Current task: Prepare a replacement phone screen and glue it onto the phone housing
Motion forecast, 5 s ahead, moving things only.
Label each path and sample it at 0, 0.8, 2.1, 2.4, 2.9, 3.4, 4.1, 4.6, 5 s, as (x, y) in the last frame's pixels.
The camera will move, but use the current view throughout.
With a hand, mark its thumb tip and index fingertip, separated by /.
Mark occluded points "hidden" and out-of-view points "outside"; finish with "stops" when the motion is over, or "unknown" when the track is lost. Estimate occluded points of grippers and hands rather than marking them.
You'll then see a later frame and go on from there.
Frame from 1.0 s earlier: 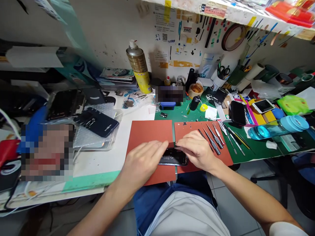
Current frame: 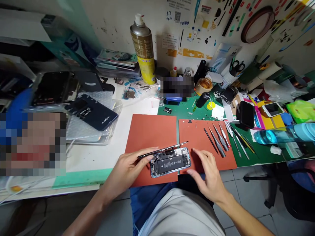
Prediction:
black phone screen panel: (163, 149) (168, 149) stops
open phone housing with battery: (170, 163) (162, 164) stops
left hand: (153, 153)/(158, 149) (154, 154)/(162, 150) (152, 159)/(163, 154) stops
right hand: (192, 168)/(194, 152) (167, 148)/(175, 159) (169, 155)/(176, 163) (170, 155)/(176, 162) (171, 155)/(175, 162) (170, 154)/(173, 161) (171, 154)/(176, 163) (168, 154)/(174, 165) (168, 154)/(175, 166)

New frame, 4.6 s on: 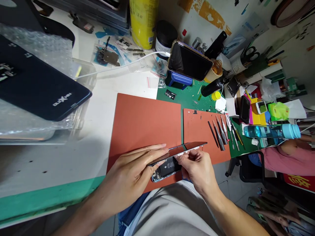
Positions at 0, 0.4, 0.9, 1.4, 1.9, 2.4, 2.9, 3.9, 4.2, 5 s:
black phone screen panel: (178, 151) (178, 151) (179, 151) (179, 151) (178, 151) (178, 151) (178, 151) (177, 144) (175, 144) (172, 143)
open phone housing with battery: (169, 168) (169, 168) (169, 168) (169, 168) (169, 168) (169, 168) (176, 166) (178, 163) stops
left hand: (157, 161)/(169, 152) (155, 161)/(168, 152) (154, 161)/(168, 152) (154, 161)/(168, 152) (154, 160)/(168, 152) (154, 160)/(168, 152) (161, 157)/(167, 149) (158, 152)/(163, 148) (159, 152)/(165, 147) (157, 151)/(164, 144)
right hand: (175, 153)/(182, 166) (175, 153)/(183, 167) (173, 152)/(184, 167) (175, 154)/(184, 164) (176, 153)/(185, 165) (176, 153)/(184, 163) (197, 153)/(193, 155) (207, 140)/(201, 135) (222, 147)/(217, 144) (198, 112)/(193, 110)

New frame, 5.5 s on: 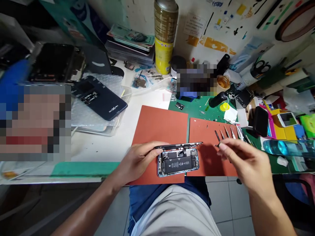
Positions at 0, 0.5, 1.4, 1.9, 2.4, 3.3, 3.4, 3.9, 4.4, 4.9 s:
small metal connector bracket: (218, 146) (174, 155) (166, 154) hidden hidden hidden hidden hidden hidden hidden
right hand: (222, 145)/(222, 142) (175, 156)/(173, 159) (171, 156)/(164, 153) (172, 166)/(162, 161) (174, 175)/(164, 165) (202, 120)/(198, 122) (200, 120)/(195, 121) (207, 118)/(201, 122) (175, 162)/(169, 158) (170, 156)/(166, 152)

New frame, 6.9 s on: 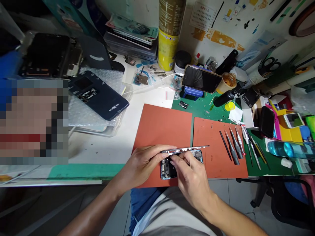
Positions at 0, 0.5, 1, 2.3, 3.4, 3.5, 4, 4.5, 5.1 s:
black phone screen panel: (185, 149) (185, 149) (185, 149) (185, 153) (189, 167) (188, 167) (187, 162) (185, 152) (181, 145)
left hand: (165, 152)/(175, 150) (165, 152)/(176, 149) (165, 152)/(175, 149) (164, 158)/(176, 151) (167, 176)/(179, 175) (168, 175)/(179, 175) (161, 171)/(181, 166) (162, 160)/(175, 152) (166, 149)/(171, 146)
right hand: (179, 163)/(169, 156) (179, 161)/(169, 153) (178, 162)/(167, 153) (211, 195)/(201, 194) unknown

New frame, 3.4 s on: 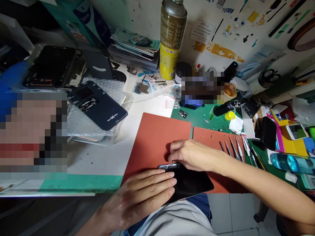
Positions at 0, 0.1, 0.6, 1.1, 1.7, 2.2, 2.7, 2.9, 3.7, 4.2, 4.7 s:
black phone screen panel: (186, 183) (186, 183) (184, 178) (182, 166) (179, 158) (177, 157) stops
open phone housing with battery: (181, 177) (181, 177) (181, 175) (183, 181) (181, 180) (181, 180) (178, 183) (175, 184) stops
small metal connector bracket: hidden hidden hidden (211, 167) (210, 166) (210, 166) (191, 174) (178, 177) (182, 174) (180, 175) (174, 173)
left hand: (163, 192)/(176, 193) (164, 192)/(175, 192) (157, 187)/(177, 184) (158, 175)/(172, 166) (163, 162)/(169, 158) (161, 161)/(169, 158) (162, 167)/(172, 160) (165, 171)/(172, 168) (165, 170)/(166, 175) stops

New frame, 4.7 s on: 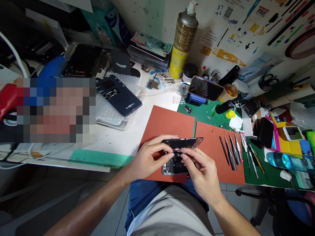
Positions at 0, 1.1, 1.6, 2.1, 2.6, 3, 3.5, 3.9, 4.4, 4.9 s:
right hand: (184, 156)/(179, 153) (185, 152)/(182, 148) (188, 153)/(186, 152) (186, 153)/(180, 151) (183, 154)/(185, 143) (183, 153)/(183, 143) (182, 155)/(183, 145) (181, 156)/(185, 143) (181, 154)/(185, 141) (183, 155)/(187, 142)

